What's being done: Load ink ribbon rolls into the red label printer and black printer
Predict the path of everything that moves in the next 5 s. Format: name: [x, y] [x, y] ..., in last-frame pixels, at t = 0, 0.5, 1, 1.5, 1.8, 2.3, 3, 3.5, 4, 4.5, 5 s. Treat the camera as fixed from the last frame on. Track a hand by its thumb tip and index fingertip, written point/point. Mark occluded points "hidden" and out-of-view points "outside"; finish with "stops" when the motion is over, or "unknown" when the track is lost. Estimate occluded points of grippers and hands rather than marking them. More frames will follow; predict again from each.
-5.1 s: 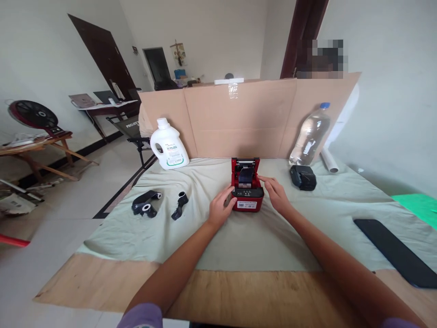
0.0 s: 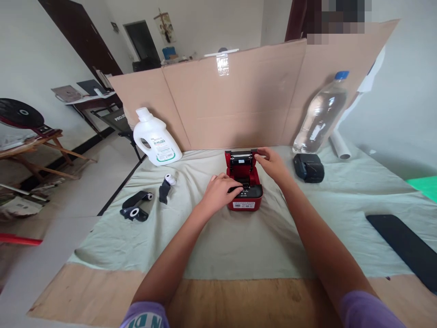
red label printer with black lid: [244, 188] [243, 187] [243, 186] [244, 185] [244, 186] [243, 186] [243, 186] [170, 165] [167, 166] stops
black portable printer: [309, 168] [309, 168] [309, 168] [309, 168] [309, 168] [309, 168] [309, 168] [309, 168] [309, 168] [301, 159] [286, 174]
white roll with black ink ribbon: [167, 185] [167, 185] [167, 185] [167, 185] [169, 180] [167, 188] [163, 197] stops
left hand: [241, 188]/[243, 186] [237, 181]/[238, 180] [228, 180]/[227, 165] [199, 171]/[196, 161] [169, 179]/[168, 174] [166, 186]/[165, 181] [223, 188]/[225, 178] [158, 165]/[159, 160] [153, 165]/[154, 162] [226, 211]/[229, 198] [234, 226]/[237, 208]
right hand: [255, 154]/[255, 152] [257, 182]/[257, 164] [256, 183]/[257, 164] [257, 182]/[258, 167] [257, 181]/[256, 167] [257, 181]/[256, 167] [247, 202]/[256, 175] [173, 176]/[176, 153] [167, 175]/[173, 156] [283, 160]/[297, 148] [275, 175]/[292, 160]

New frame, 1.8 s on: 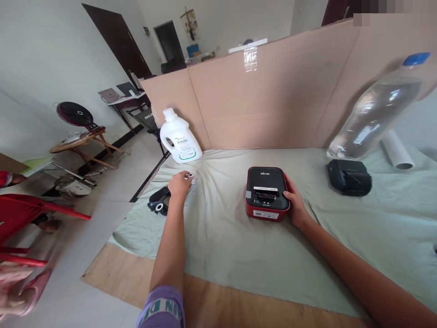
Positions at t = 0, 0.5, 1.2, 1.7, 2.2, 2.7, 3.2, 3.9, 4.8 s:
red label printer with black lid: [266, 193] [265, 194] [266, 194] [192, 166] stops
black portable printer: [349, 178] [349, 178] [349, 178] [349, 178] [349, 178] [338, 166] [317, 183] [252, 207] [256, 212]
white roll with black ink ribbon: [190, 179] [188, 187] [183, 195] stops
left hand: [190, 179]/[189, 173] [187, 186]/[187, 180] [245, 195]/[246, 184] [181, 166]/[182, 160] [177, 164]/[178, 161] [245, 218]/[249, 204] [254, 235]/[258, 216] [238, 219]/[245, 202] [235, 220]/[245, 203]
right hand: [283, 191]/[282, 173] [282, 190]/[282, 174] [270, 212]/[281, 183] [194, 177]/[198, 155] [189, 175]/[194, 156] [315, 168]/[335, 154] [304, 185]/[328, 169] [244, 215]/[260, 191] [251, 231]/[267, 199]

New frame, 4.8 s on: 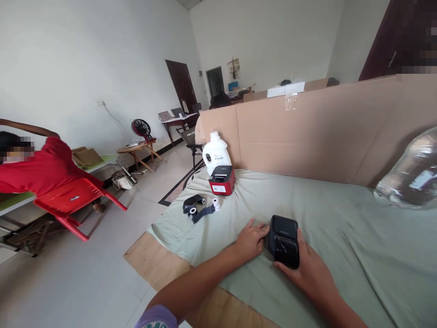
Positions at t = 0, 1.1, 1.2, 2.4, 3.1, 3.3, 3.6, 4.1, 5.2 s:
black portable printer: [283, 241] [281, 241] [283, 242] [287, 239] [283, 229] [282, 229] [282, 225] [287, 238] [287, 238]
white roll with black ink ribbon: [214, 206] [214, 206] [214, 206] [214, 206] [214, 206] [214, 206] [214, 205] [243, 214] [281, 229]
black ink ribbon roll with long tail: hidden hidden hidden [287, 223] [230, 199] [227, 204] [226, 210] stops
left hand: [261, 242]/[273, 227] [257, 238]/[274, 229] [258, 239]/[273, 229] [261, 240]/[273, 228] [259, 237]/[270, 231] [259, 237]/[269, 236] [260, 238]/[264, 243] [252, 219]/[249, 204] [291, 231]/[283, 212]
right hand: [278, 258]/[298, 227] [286, 249]/[295, 228] [288, 248]/[296, 229] [290, 230]/[287, 225] [227, 197]/[229, 197] [222, 198]/[227, 196] [216, 205]/[214, 203] [252, 210]/[248, 203] [294, 224]/[287, 221]

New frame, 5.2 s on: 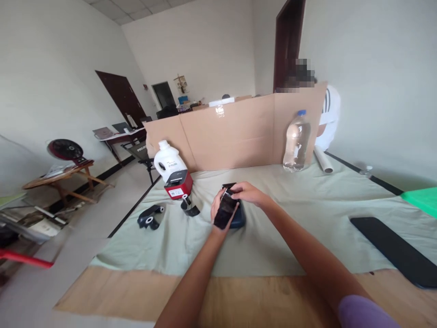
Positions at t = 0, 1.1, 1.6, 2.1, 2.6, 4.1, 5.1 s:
red label printer with black lid: [178, 185] [178, 185] [178, 185] [178, 185] [178, 185] [178, 184] [237, 198]
black portable printer: [236, 214] [232, 208] [233, 213] [231, 214] [260, 190] [297, 181] [297, 181]
left hand: [233, 204]/[225, 192] [224, 219]/[228, 216] [219, 218]/[224, 217] [222, 225]/[223, 204] [259, 206]/[259, 188] [169, 185]/[170, 182] [225, 203]/[222, 193]
right hand: [234, 197]/[230, 197] [232, 191]/[230, 184] [236, 203]/[230, 202] [229, 203]/[235, 199] [269, 177]/[262, 183] [175, 191]/[185, 172] [236, 209]/[248, 185]

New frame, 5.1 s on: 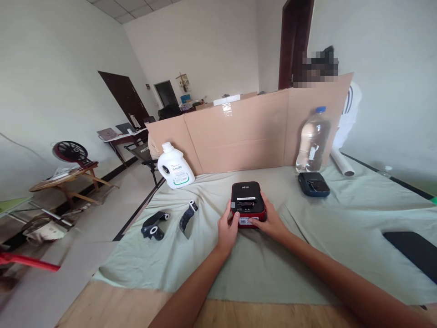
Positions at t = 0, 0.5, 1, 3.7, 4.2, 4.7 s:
right hand: [248, 219]/[260, 190] [250, 218]/[260, 190] [263, 192]/[255, 191] unknown

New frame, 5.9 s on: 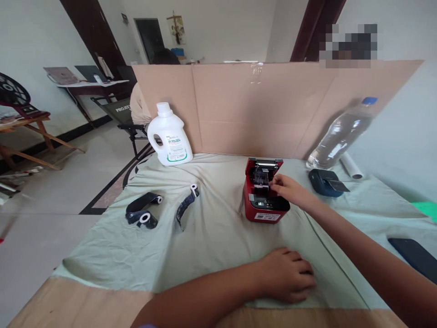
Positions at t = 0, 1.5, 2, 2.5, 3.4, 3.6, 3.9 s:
black ink ribbon roll: [262, 179] [177, 191] [178, 187] stops
black ink ribbon roll with long tail: [188, 200] [188, 200] [190, 199] [223, 197] [265, 195] [266, 198] [267, 200]
right hand: [271, 187]/[272, 186] [171, 184]/[172, 178] [194, 191]/[197, 187] [231, 193]/[227, 190] [264, 189]/[260, 183] [275, 174]/[274, 177] [285, 165]/[279, 169]

